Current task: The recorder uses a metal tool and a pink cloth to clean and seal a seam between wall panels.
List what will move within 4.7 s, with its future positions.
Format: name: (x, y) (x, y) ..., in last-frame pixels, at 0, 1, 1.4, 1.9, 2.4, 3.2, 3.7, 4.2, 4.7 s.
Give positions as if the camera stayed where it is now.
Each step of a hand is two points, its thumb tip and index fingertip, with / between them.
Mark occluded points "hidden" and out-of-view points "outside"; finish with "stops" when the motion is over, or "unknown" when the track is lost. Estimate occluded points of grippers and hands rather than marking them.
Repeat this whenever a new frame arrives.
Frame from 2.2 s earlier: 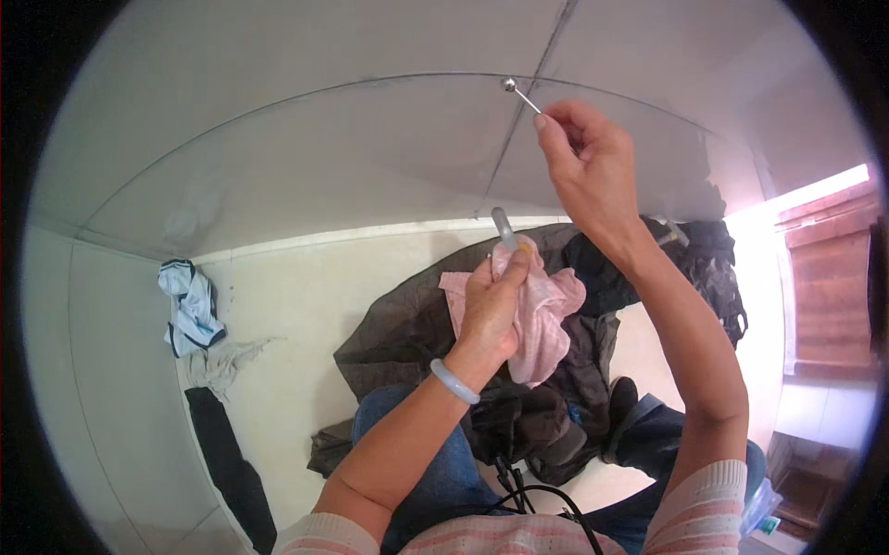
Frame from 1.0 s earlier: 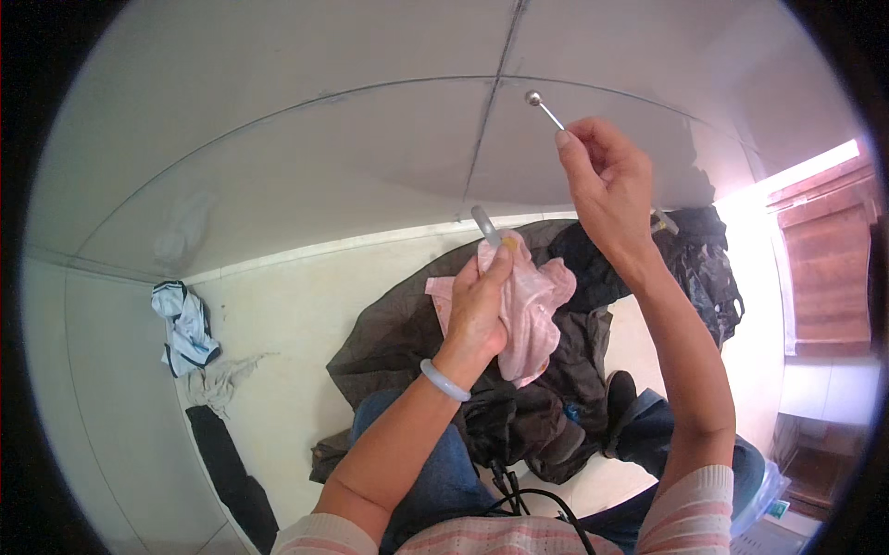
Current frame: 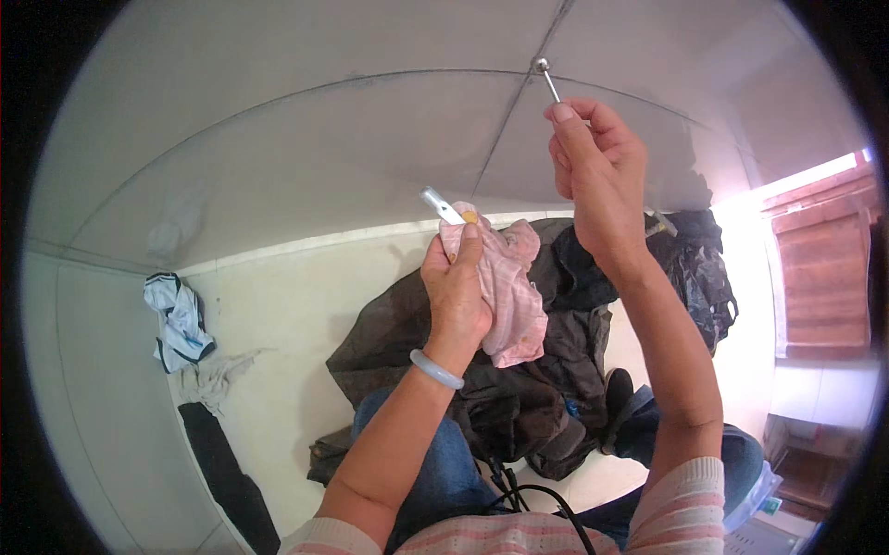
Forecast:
ball-tipped metal rod: (551, 87) (533, 99) (550, 100) (586, 107) (567, 231) (557, 227) (535, 172) (486, 227) (469, 226)
pink checked cloth: (508, 286) (511, 284) (513, 285) (520, 285) (524, 280) (483, 313) (413, 384) (445, 530) (353, 511)
flat metal scraper: (444, 208) (450, 208) (454, 209) (463, 210) (465, 196) (416, 205) (280, 288) (231, 495) (180, 471)
left hand: (472, 225)/(474, 216) (476, 224)/(479, 215) (479, 225)/(484, 216) (490, 229)/(491, 215) (494, 218)/(498, 206) (446, 230)/(447, 221) (325, 321)/(326, 282) (304, 547)/(296, 457) (231, 519)/(227, 473)
right hand: (563, 111)/(551, 122) (543, 119)/(540, 128) (561, 121)/(555, 130) (595, 127)/(587, 138) (590, 240)/(588, 255) (560, 239)/(563, 241) (538, 185)/(534, 191) (484, 235)/(483, 237) (468, 232)/(471, 231)

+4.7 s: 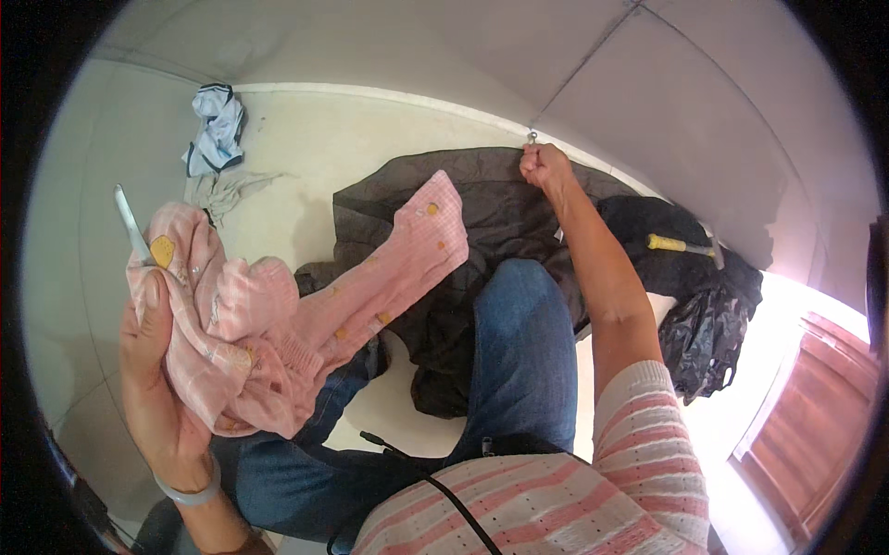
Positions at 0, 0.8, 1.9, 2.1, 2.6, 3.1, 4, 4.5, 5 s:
ball-tipped metal rod: (532, 142) (530, 139) (551, 111) (561, 100) (590, 67) (624, 38) (335, 234) (402, 281) (543, 159)
pink checked cloth: (264, 330) (257, 286) (315, 299) (315, 303) (307, 301) (310, 309) (277, 295) (335, 306) (298, 299)
flat metal scraper: (133, 230) (136, 185) (193, 189) (195, 193) (199, 190) (197, 192) (153, 167) (273, 179) (190, 200)
left hand: (152, 287)/(175, 249) (148, 239)/(171, 204) (213, 236)/(243, 202) (218, 235)/(246, 203) (224, 227)/(245, 193) (226, 229)/(244, 196) (189, 218)/(216, 165) (304, 246)/(313, 214) (219, 249)/(239, 218)
right hand: (529, 147)/(532, 147) (527, 147)/(524, 144) (550, 123)/(547, 120) (561, 109)/(555, 109) (587, 79)/(581, 76) (625, 54)/(613, 52) (380, 264)/(365, 250) (468, 334)/(471, 316) (546, 170)/(539, 172)

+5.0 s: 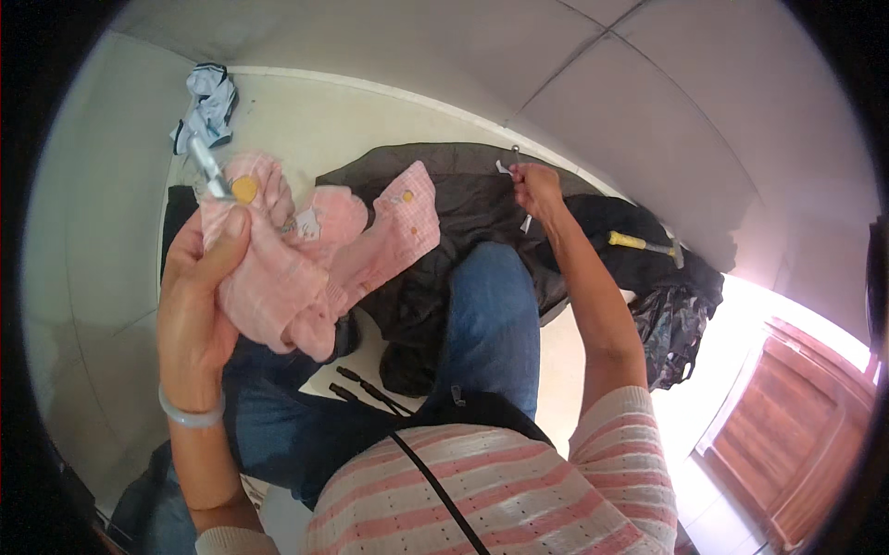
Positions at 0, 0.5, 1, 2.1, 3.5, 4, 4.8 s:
ball-tipped metal rod: (517, 158) (505, 141) (507, 140) (566, 86) (475, 186) (600, 52) (599, 63)
pink checked cloth: (299, 264) (297, 249) (308, 233) (317, 247) (302, 222) (312, 226) (314, 225)
flat metal scraper: (210, 169) (215, 167) (229, 150) (236, 150) (193, 127) (211, 137) (223, 129)
left hand: (234, 215)/(250, 190) (235, 205)/(244, 189) (247, 188)/(255, 177) (267, 192)/(284, 170) (226, 158)/(248, 130) (237, 164)/(257, 139) (253, 161)/(272, 135)
right hand: (519, 168)/(512, 170) (503, 147)/(500, 146) (502, 150)/(499, 145) (567, 100)/(559, 99) (507, 230)/(505, 219) (606, 72)/(602, 72) (606, 91)/(602, 86)

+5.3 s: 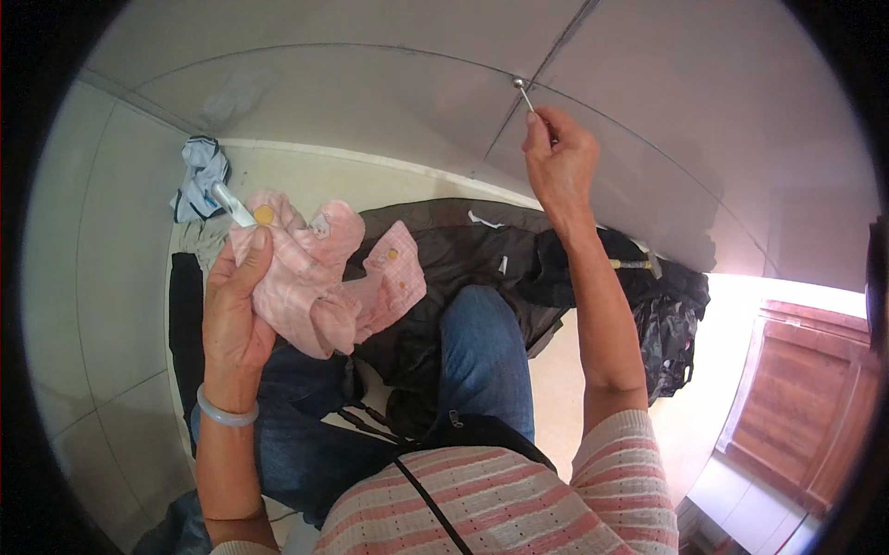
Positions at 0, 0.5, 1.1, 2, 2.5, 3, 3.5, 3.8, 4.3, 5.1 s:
ball-tipped metal rod: (526, 99) (555, 115) (541, 96) (530, 113) (527, 120) (509, 173) (388, 212) (376, 220) (474, 215) (469, 191)
pink checked cloth: (314, 280) (316, 280) (316, 280) (318, 279) (335, 261) (380, 216) (375, 189) (358, 192) (326, 200) (335, 202)
flat metal scraper: (233, 207) (235, 206) (233, 209) (237, 206) (260, 182) (351, 129) (368, 114) (357, 117) (316, 114) (323, 118)
left hand: (260, 234)/(272, 210) (263, 231)/(275, 211) (259, 234)/(273, 213) (264, 238)/(277, 213) (285, 209)/(301, 193) (362, 158)/(377, 151) (374, 136)/(389, 133) (362, 138)/(378, 138) (309, 139)/(321, 130) (319, 141)/(329, 136)
right hand: (535, 118)/(533, 117) (558, 135)/(556, 133) (542, 117)/(540, 113) (532, 131)/(526, 132) (528, 137)/(522, 136) (511, 187)/(504, 189) (392, 229)/(385, 232) (378, 228)/(375, 226) (470, 225)/(465, 228) (469, 197)/(461, 198)

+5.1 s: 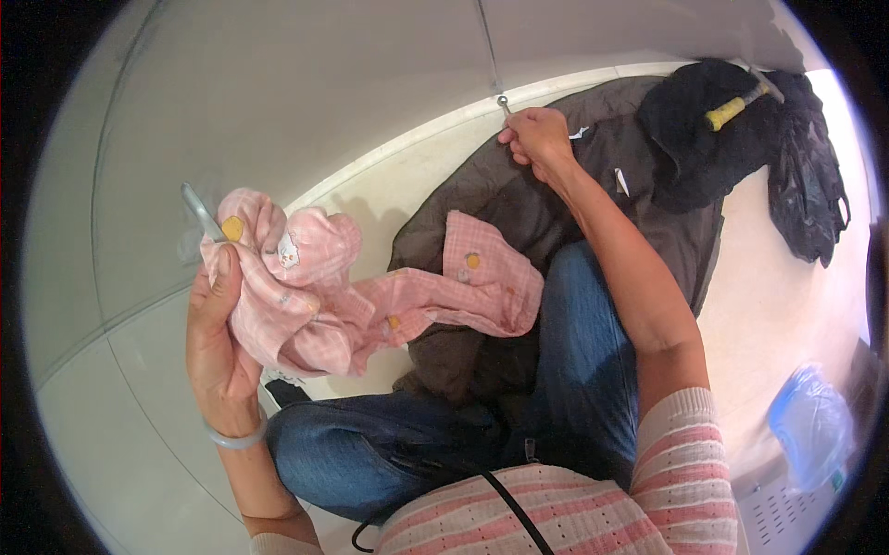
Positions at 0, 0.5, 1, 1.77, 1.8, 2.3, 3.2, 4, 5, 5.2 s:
ball-tipped metal rod: (507, 112) (515, 100) (465, 160) (645, 65) (644, 72) (544, 103) stops
pink checked cloth: (322, 291) (335, 282) (334, 314) (362, 338) (363, 338) (378, 309) (383, 283) (385, 279) (391, 275) (394, 271)
flat metal scraper: (204, 216) (225, 200) (271, 199) (558, 108) (573, 116) (523, 114) (513, 110) stops
left hand: (219, 251)/(243, 219) (245, 234)/(266, 209) (297, 262)/(311, 217) (365, 324)/(365, 289) (362, 324)/(362, 289) (372, 298)/(365, 263) (372, 275)/(369, 241) (372, 273)/(368, 239) (371, 268)/(367, 240) (373, 263)/(368, 232)
right hand: (513, 121)/(505, 128) (522, 118)/(514, 123) (439, 203)/(443, 196) (593, 74)/(576, 89) (606, 78)/(588, 94) (523, 118)/(521, 117) (513, 114)/(521, 120) stops

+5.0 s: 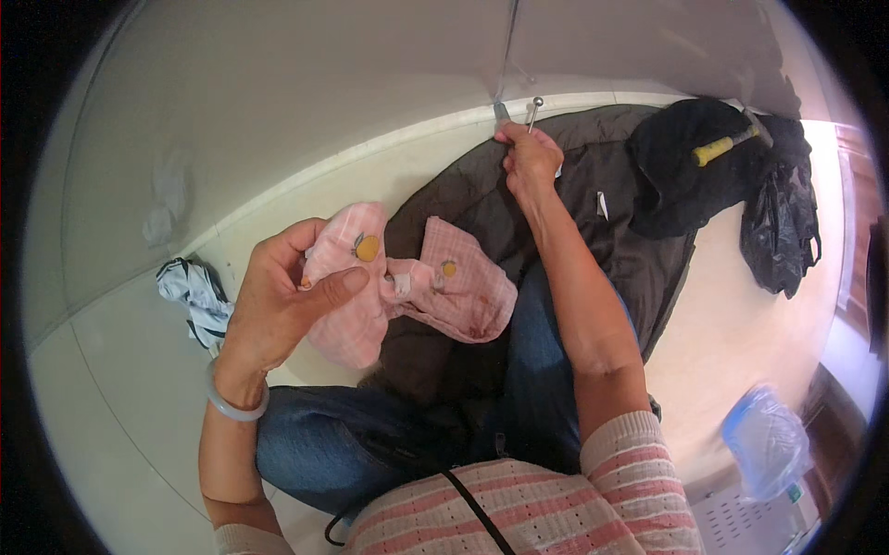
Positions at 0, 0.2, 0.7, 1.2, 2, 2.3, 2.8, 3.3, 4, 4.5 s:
ball-tipped metal rod: (533, 117) (534, 115) (538, 113) (549, 105) (535, 113) (536, 111) (550, 100) (571, 83) (616, 30) outside
pink checked cloth: (381, 284) (384, 282) (379, 290) (374, 298) (370, 298) (368, 298) (366, 303) (365, 314) (366, 329) (366, 327)
flat metal scraper: (503, 118) (504, 117) (505, 115) (511, 101) (502, 116) (503, 115) (510, 100) (520, 79) (538, 24) outside
right hand: (504, 124)/(509, 128) (505, 123)/(510, 127) (507, 118)/(511, 124) (514, 113)/(517, 117) (501, 122)/(508, 126) (504, 124)/(509, 127) (513, 110)/(519, 113) (525, 91)/(532, 96) (550, 45)/(558, 47) outside

